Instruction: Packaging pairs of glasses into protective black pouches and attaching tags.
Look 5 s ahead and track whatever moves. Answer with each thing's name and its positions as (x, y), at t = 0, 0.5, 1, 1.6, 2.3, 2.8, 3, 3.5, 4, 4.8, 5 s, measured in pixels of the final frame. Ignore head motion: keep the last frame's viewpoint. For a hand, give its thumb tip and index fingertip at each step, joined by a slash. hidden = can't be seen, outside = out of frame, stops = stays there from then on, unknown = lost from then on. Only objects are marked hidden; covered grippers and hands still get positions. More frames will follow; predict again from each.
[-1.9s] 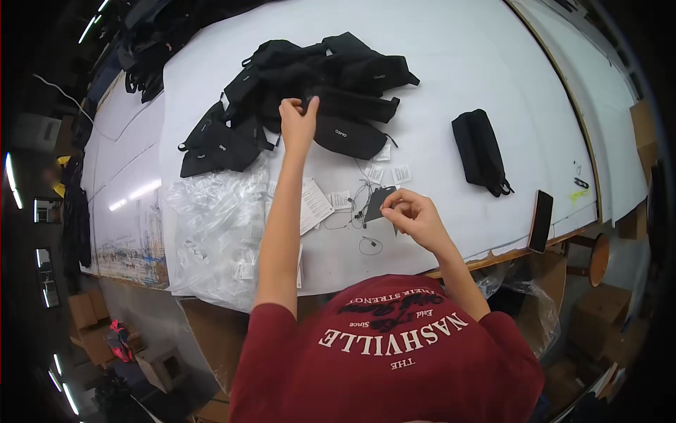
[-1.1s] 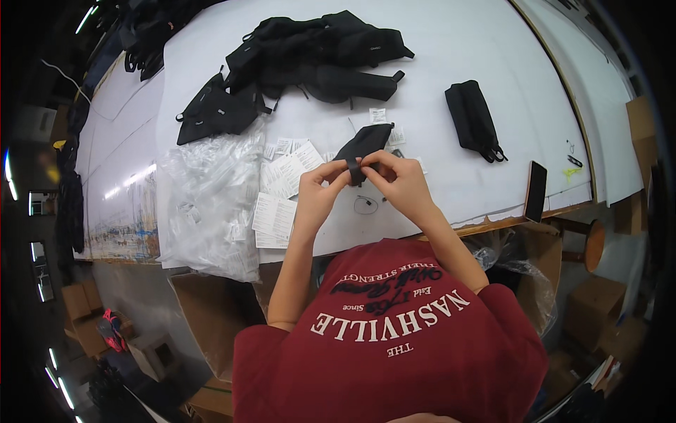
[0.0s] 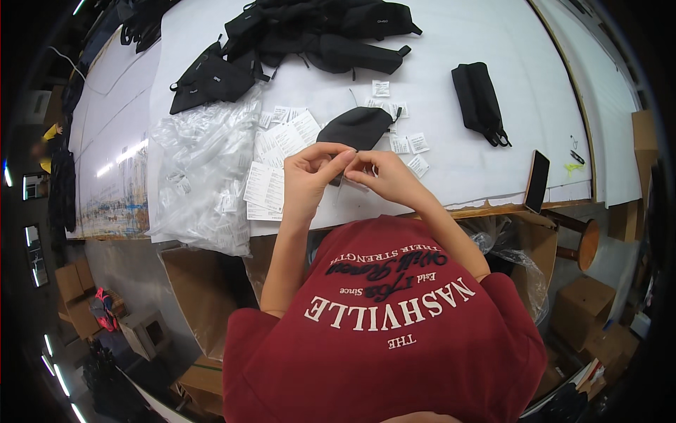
black zippered pouch: (356, 128) (353, 128) (358, 126) (386, 138) (376, 142) (378, 128) (365, 137) (382, 214) (388, 215) (381, 199) (378, 191)
black and white hang tag with string: (365, 173) (372, 174) (378, 183) (449, 189) (410, 141) (412, 150) (433, 144) (468, 121) (443, 117) (441, 118) (404, 144)
left hand: (346, 156)/(346, 149) (350, 159)/(350, 160) (357, 169)/(354, 161) (373, 136)/(382, 125) (353, 143)/(356, 133) (355, 127)/(355, 121) (341, 158)/(338, 146) (364, 234)/(359, 221) (369, 232)/(363, 220) (364, 219)/(357, 208) (361, 208)/(358, 195)
right hand: (350, 180)/(349, 177) (365, 158)/(363, 146) (369, 169)/(367, 155) (456, 174)/(453, 156) (431, 166)/(408, 142) (421, 151)/(414, 141) (438, 158)/(428, 131) (488, 128)/(466, 119) (452, 118)/(438, 134) (454, 116)/(446, 124) (415, 145)/(410, 146)

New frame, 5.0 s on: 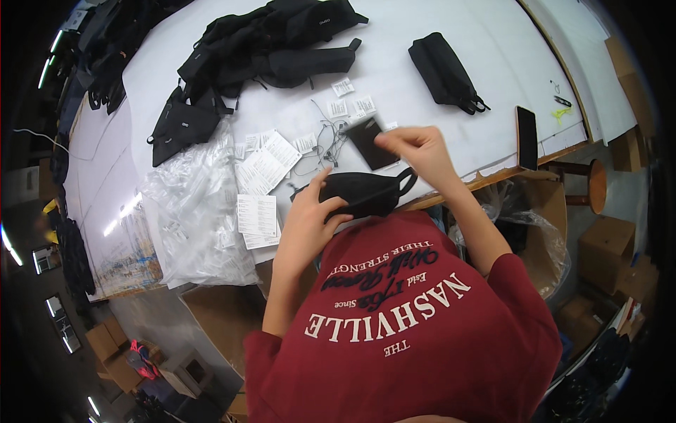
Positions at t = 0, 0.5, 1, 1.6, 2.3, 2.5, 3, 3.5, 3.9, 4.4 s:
black zippered pouch: (359, 195) (367, 196) (379, 166) (320, 137) (350, 157) (311, 139) (303, 143) (297, 132) (325, 141) (337, 150)
small white silica gel packet: (360, 121) (360, 121) (374, 118) hidden hidden hidden hidden hidden hidden hidden
left hand: (346, 216)/(340, 204) (361, 180)/(356, 173) (371, 124)/(366, 115) (317, 142)/(311, 130) (347, 158)/(346, 144) (304, 136)/(311, 125) (297, 142)/(300, 127) (273, 144)/(282, 127) (308, 162)/(306, 144) (301, 159)/(297, 153)
right hand: (381, 140)/(378, 142) (389, 213)/(396, 198) (414, 187)/(420, 180) (364, 156)/(374, 154) (371, 130)/(376, 126) (358, 176)/(363, 171) (353, 191)/(356, 185) (367, 169)/(376, 135) (360, 159)/(360, 136) (380, 142)/(381, 129)

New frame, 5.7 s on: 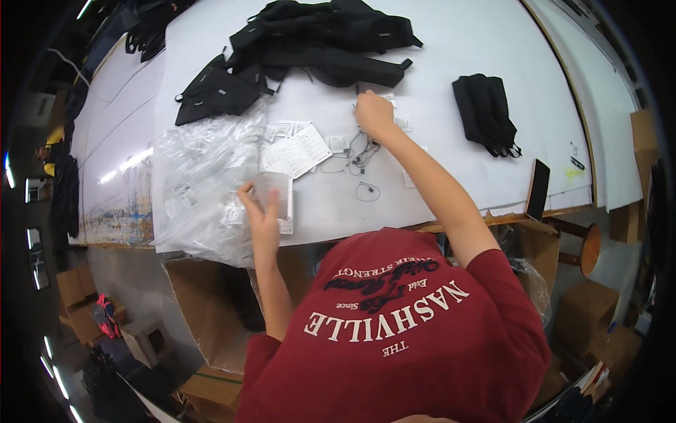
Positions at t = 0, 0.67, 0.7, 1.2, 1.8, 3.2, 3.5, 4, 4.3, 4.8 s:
black zippered pouch: (251, 80) (251, 80) (251, 80) (251, 80) (251, 80) (332, 142) (332, 149) stops
black and white hang tag with string: (271, 195) (325, 185) (326, 184) (328, 191) (352, 212) hidden hidden (360, 180) (370, 179) (387, 177)
left hand: (276, 190)/(255, 182) (333, 182)/(327, 170) (334, 181)/(329, 172) (337, 184)/(338, 172) (350, 186)/(350, 185) (340, 177)/(344, 164) (343, 185)/(340, 178) (346, 187)/(345, 181) (355, 190)/(353, 188) (357, 193)/(353, 189)
right hand: (353, 108)/(361, 108) (351, 167)/(353, 165) (351, 169)/(354, 166) (355, 172)/(358, 166) (360, 190)/(361, 184) (358, 173)/(359, 171) (358, 186)/(358, 182) (377, 176)/(377, 167) (369, 178)/(372, 183) (366, 185)/(367, 185)

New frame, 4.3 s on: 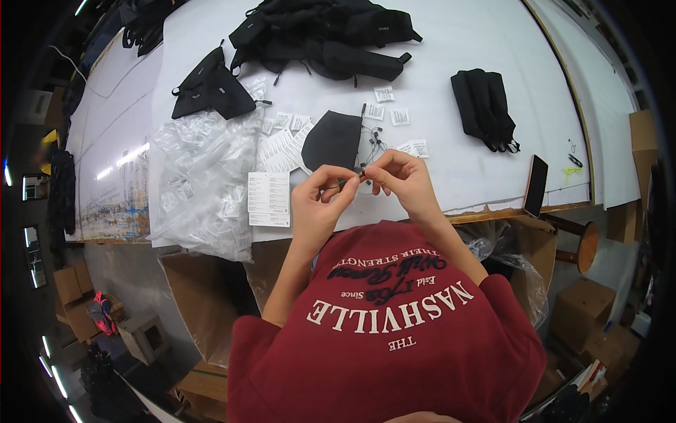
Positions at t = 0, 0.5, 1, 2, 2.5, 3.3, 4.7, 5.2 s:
black zippered pouch: (332, 141) (332, 141) (354, 162) (333, 137) (368, 136) (398, 196) (372, 191) (388, 163)
black and white hang tag with string: (370, 170) (387, 169) (403, 168) (413, 148) (482, 119) (440, 131) hidden hidden
small white silica gel packet: (337, 137) (337, 137) (337, 137) (337, 137) (337, 137) (337, 137) (342, 133) (379, 157)
left hand: (355, 182)/(353, 179) (356, 185)/(352, 181) (352, 149)/(372, 143) (323, 133)/(318, 123) (351, 144)/(346, 130) (379, 209)/(371, 198) (337, 139)/(327, 132) (365, 161)/(366, 151)
right hand: (369, 170)/(371, 175) (366, 177)/(367, 177) (406, 162)/(406, 166) (413, 152)/(416, 143) (490, 133)/(482, 127) (447, 127)/(429, 131) (394, 210)/(400, 198) (404, 179)/(408, 171)

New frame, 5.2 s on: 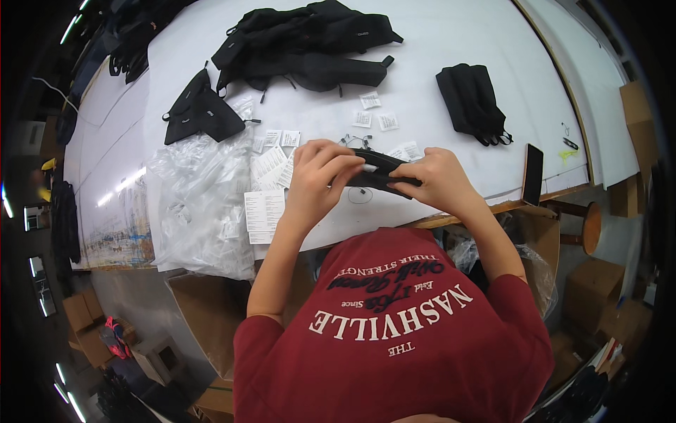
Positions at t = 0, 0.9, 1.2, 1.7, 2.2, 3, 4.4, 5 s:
black zippered pouch: (377, 172) (352, 164) (355, 177) (352, 185) (326, 154) (341, 147) (497, 100) (501, 99)
black and white hang tag with string: (263, 216) (263, 216) (263, 216) (263, 216) (263, 216) (263, 216) (260, 211) (276, 197)
left hand: (355, 172)/(354, 162) (348, 174)/(350, 161) (350, 182)/(355, 171) (348, 189)/(355, 175) (311, 149)/(329, 144) (315, 164)/(299, 148) (263, 216)/(241, 211) (302, 194)/(274, 185)
right hand: (396, 186)/(399, 177) (381, 148)/(385, 133) (385, 130)/(382, 123) (390, 139)/(379, 131) (371, 187)/(359, 185) (378, 170)/(378, 151) (510, 109)/(515, 111) (360, 180)/(363, 175)

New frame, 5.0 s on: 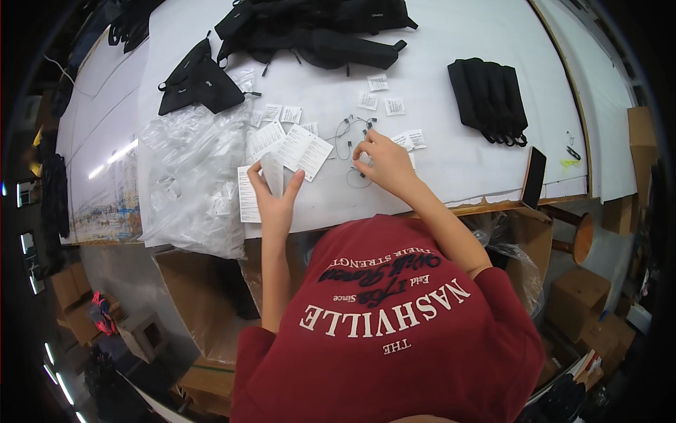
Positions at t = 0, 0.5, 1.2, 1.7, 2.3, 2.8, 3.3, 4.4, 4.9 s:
black zippered pouch: (359, 51) (359, 51) (359, 51) (359, 51) (359, 51) (348, 62) (355, 112) (353, 133) (351, 132)
black and white hang tag with string: (272, 174) (315, 168) (333, 184) (344, 200) (362, 151) (407, 160) hidden (377, 170) (381, 174)
left hand: (300, 173)/(270, 162) (333, 171)/(318, 152) (343, 177)/(339, 166) (329, 174)/(345, 178) (357, 103)/(354, 96) (401, 83)/(398, 75) (357, 159)/(350, 155) (353, 168)/(352, 163) (364, 175)/(362, 174)
right hand: (360, 163)/(363, 158) (359, 163)/(364, 159) (356, 167)/(360, 163) (362, 184)/(363, 177) (380, 150)/(381, 153) (420, 166)/(418, 169) (369, 157)/(367, 150) (390, 163)/(390, 155) (376, 161)/(379, 164)

